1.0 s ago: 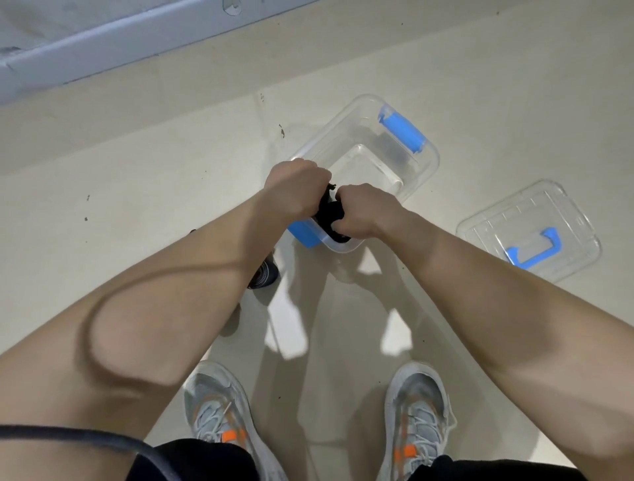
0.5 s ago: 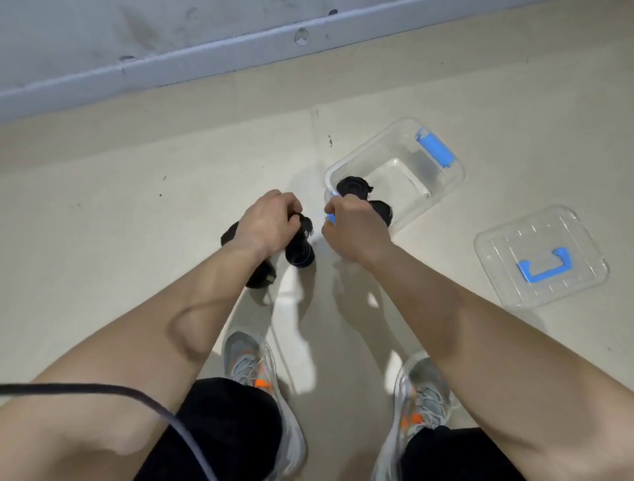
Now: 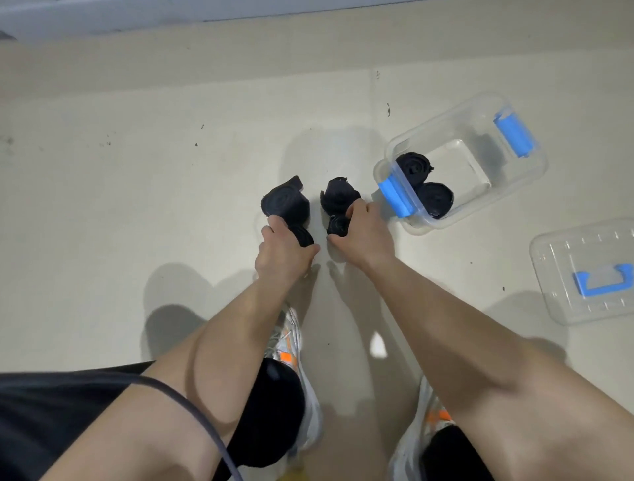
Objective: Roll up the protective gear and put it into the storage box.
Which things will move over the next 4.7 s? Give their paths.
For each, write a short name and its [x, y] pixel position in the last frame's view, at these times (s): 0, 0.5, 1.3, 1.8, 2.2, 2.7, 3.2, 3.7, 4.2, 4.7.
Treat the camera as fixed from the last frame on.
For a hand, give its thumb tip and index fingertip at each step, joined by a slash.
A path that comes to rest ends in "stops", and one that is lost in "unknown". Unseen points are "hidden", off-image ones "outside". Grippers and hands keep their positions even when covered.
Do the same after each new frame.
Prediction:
rolled black wrap: [300, 236] [334, 213] [460, 160] [456, 165] [447, 161] stops
rolled black wrap with gray edging: [339, 226] [372, 203] [469, 179] [460, 182] [462, 184] stops
rolled black wrap: [285, 201] [285, 201] [285, 201] [285, 201] [285, 201] [292, 203] [294, 196] [414, 106] [500, 117] [482, 145]
rolled black wrap: [339, 195] [339, 195] [339, 195] [339, 195] [339, 195] [333, 195] [333, 186] [521, 126] [521, 150] [487, 162]
left hand: [316, 247]/[281, 230] [344, 225]/[323, 194] [434, 157]/[442, 152] [426, 169]/[436, 167] [382, 166]/[385, 149] [292, 224]/[269, 180] [296, 209]/[287, 181] [431, 131]/[425, 80] [505, 139]/[508, 99] [471, 145]/[488, 123]
right hand: [331, 236]/[350, 217] [361, 213]/[379, 184] [471, 184]/[474, 174] [468, 187]/[472, 178] [447, 185]/[450, 170] [337, 216]/[346, 165] [331, 203]/[334, 171] [500, 146]/[534, 104] [510, 169]/[534, 136] [479, 172]/[501, 157]

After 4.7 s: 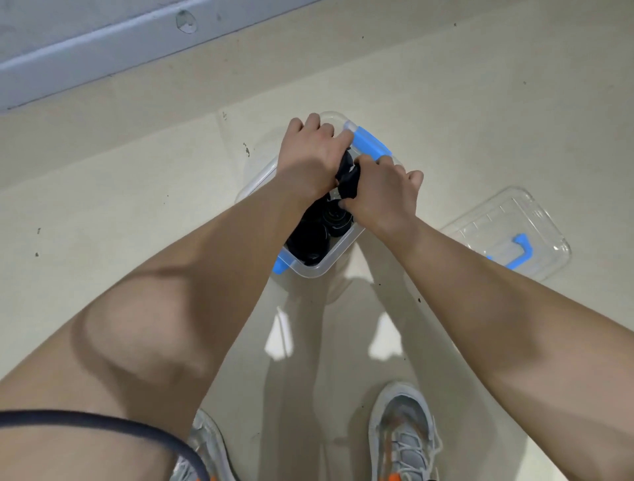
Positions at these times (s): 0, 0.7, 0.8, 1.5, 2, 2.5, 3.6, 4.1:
clear lid with blue handle: [509, 237] [509, 237] [509, 237] [509, 237] [491, 244] [504, 180] [314, 190] [320, 190]
rolled black wrap: [350, 183] [355, 180] [358, 181] [362, 188] [362, 188] [362, 188] hidden hidden
left hand: [328, 171]/[336, 144] [319, 176]/[328, 166] [317, 177]/[330, 168] [447, 281]/[441, 264] [449, 279]/[444, 278] [435, 216]/[446, 219] [252, 244]/[254, 221] [272, 229]/[244, 228]
right hand: [344, 198]/[360, 176] [357, 187]/[367, 188] [365, 193]/[365, 203] [503, 275]/[518, 267] [482, 292]/[502, 296] [535, 246]/[526, 235] [395, 161]/[389, 135] [380, 155]/[392, 148]

